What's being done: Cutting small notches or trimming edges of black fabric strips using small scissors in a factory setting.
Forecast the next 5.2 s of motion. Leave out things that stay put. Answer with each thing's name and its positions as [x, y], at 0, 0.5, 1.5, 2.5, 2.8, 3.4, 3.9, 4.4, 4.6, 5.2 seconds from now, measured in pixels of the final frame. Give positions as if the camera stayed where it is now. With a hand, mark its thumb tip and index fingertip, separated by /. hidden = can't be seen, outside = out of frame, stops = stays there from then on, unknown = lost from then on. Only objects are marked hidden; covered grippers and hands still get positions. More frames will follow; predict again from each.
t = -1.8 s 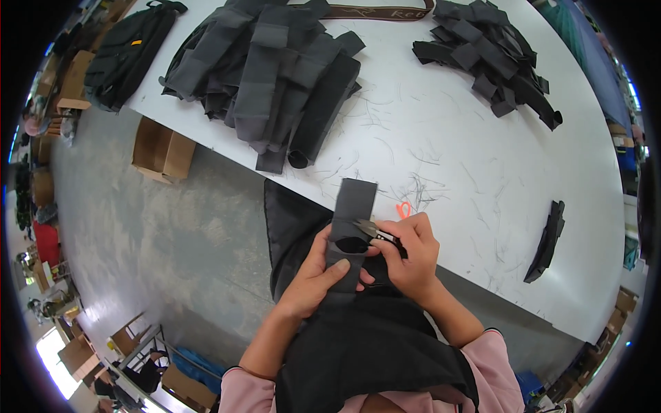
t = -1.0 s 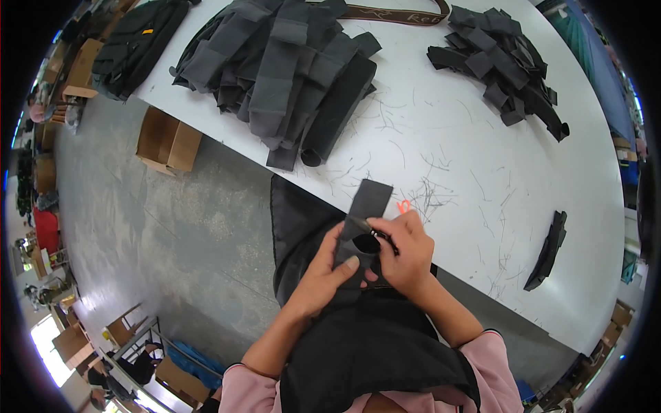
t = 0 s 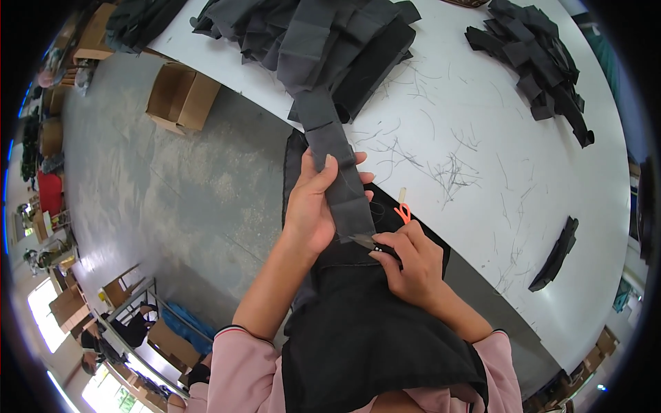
dark gray fabric strip: [336, 167] [321, 173] [321, 181] [339, 177] [347, 183] [338, 173] [337, 177] [343, 178] stops
thread snips with orange cord: [376, 246] [384, 246] [396, 240] [371, 252] [373, 255] [360, 268] [395, 232] [388, 231] [392, 233] [372, 236]
left hand: [331, 154]/[335, 145] [311, 161]/[319, 152] [302, 166]/[321, 159] [326, 164]/[343, 160] [334, 164]/[353, 162] [337, 157]/[340, 143] [332, 159]/[334, 145] [342, 163]/[340, 145] [344, 166]/[341, 147] [346, 169]/[347, 151]
right hand: [375, 253]/[380, 238] [382, 251]/[387, 239] [387, 251]/[392, 230] [379, 258]/[374, 245] [384, 257]/[374, 248] [371, 264]/[359, 249] [393, 236]/[394, 218] [390, 238]/[389, 221] [392, 241]/[393, 224] [375, 242]/[378, 229]

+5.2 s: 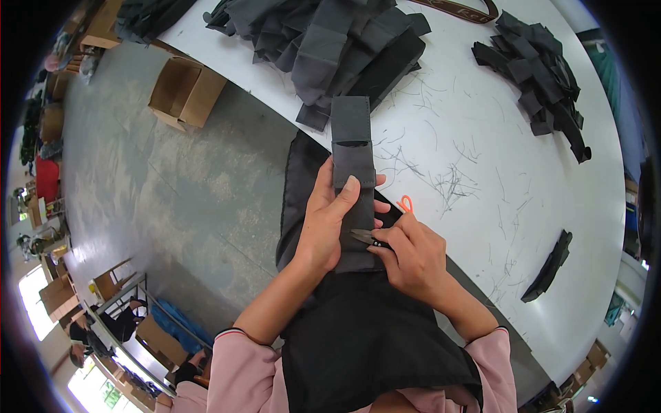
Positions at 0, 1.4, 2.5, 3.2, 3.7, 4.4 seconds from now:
dark gray fabric strip: [354, 184] [356, 221] [359, 224] [349, 224] [367, 197] [363, 214]
thread snips with orange cord: [374, 241] [406, 219] [388, 229] [409, 242] [415, 225] [406, 221]
left hand: [354, 174]/[354, 156] [367, 231]/[362, 210] [369, 242]/[365, 220] [344, 182]/[358, 191] [341, 200]/[352, 171] [368, 212]/[362, 211]
right hand: [377, 247]/[380, 234] [396, 221]/[404, 199] [383, 238]/[390, 219] [392, 245]/[401, 226] [388, 233]/[388, 228] [401, 226]/[413, 205]

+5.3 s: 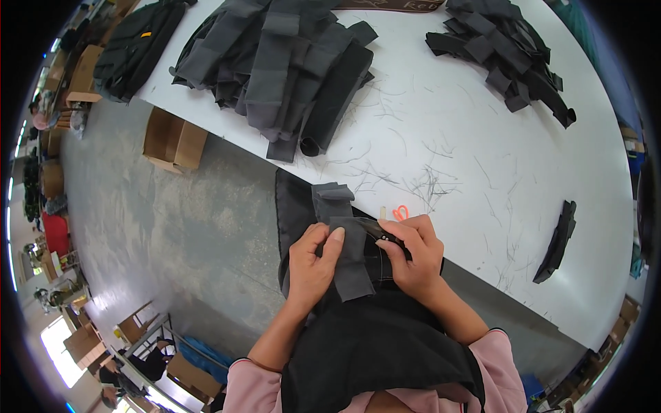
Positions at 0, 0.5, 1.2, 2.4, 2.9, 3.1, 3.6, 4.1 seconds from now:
dark gray fabric strip: [346, 237] [346, 235] [349, 237] [338, 218] [342, 218] [343, 220] [342, 218] [344, 211]
thread snips with orange cord: [382, 233] [369, 236] [371, 237] [367, 242] [369, 243] [383, 238] [367, 243] [370, 235]
left hand: [340, 233]/[332, 244] [346, 235]/[337, 239] [352, 237]/[343, 238] [348, 239]/[342, 234] stops
right hand: [378, 240]/[382, 220] [370, 241]/[369, 224] [370, 240]/[371, 225] [361, 248]/[368, 230] [361, 246]/[368, 230] [372, 244]/[380, 227] [362, 248]/[369, 230] [361, 244]/[367, 226]

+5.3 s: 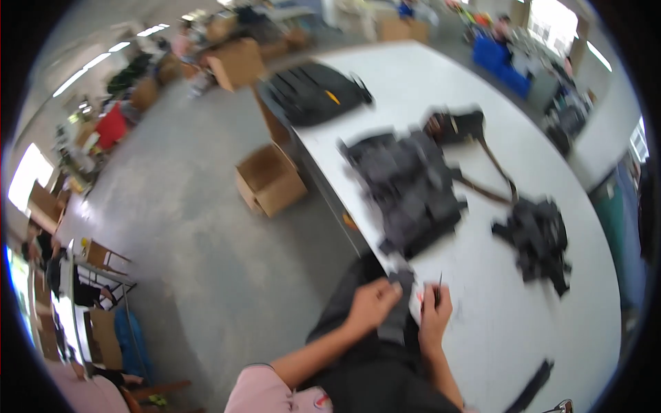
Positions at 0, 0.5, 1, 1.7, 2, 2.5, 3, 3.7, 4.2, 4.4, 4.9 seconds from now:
dark gray fabric strip: [398, 303] [387, 303] [388, 305] [388, 309] [389, 316] [393, 318] [390, 311] [391, 319] [389, 321] [400, 319] [394, 316]
thread snips with orange cord: [438, 292] [418, 323] [422, 317] [418, 315] [412, 326] [412, 323] [421, 334] [421, 322] [427, 320] [423, 308] [430, 318]
left hand: [398, 288]/[388, 299] [387, 282]/[385, 295] [390, 285]/[389, 294] [390, 291]/[387, 299] [396, 296]/[395, 303] [401, 302]/[389, 310] [393, 292]/[389, 302] [396, 298]/[386, 311] [396, 303]/[395, 310] [403, 311]/[402, 308] [402, 302]/[403, 304]
right hand: [425, 291]/[422, 295] [414, 325]/[421, 313] [417, 323]/[423, 310] [418, 320]/[422, 308] [411, 330]/[414, 317] [406, 325]/[407, 329] [411, 339]/[421, 325] [415, 327]/[423, 311] [418, 322]/[424, 311] [412, 311]/[417, 311] [422, 319]/[427, 313]

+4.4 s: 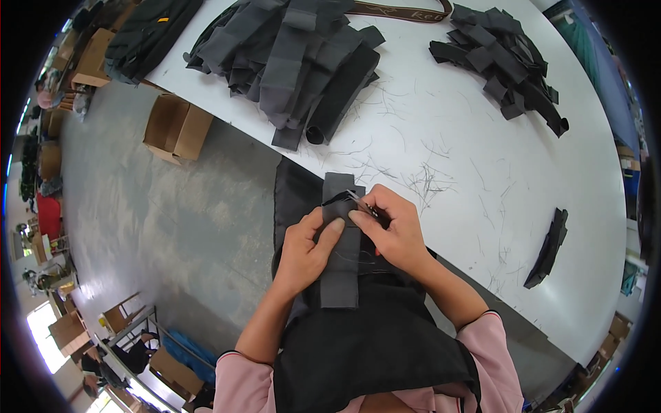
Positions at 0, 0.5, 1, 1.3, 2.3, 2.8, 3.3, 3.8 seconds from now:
thread snips with orange cord: [369, 209] [385, 217] [379, 237] [369, 236] [372, 245] [366, 247] [358, 252] [403, 244]
left hand: [341, 224]/[341, 215] [335, 209]/[342, 208] [336, 210]/[340, 214] [342, 215]/[344, 220] [335, 203]/[336, 207] [339, 203]/[341, 210] stops
right hand: [353, 220]/[361, 215] [374, 224]/[378, 212] [375, 246]/[376, 226] [377, 243]/[374, 230] [374, 252]/[371, 235] [374, 251]/[370, 237] [364, 254]/[360, 245] [383, 254]/[390, 229]

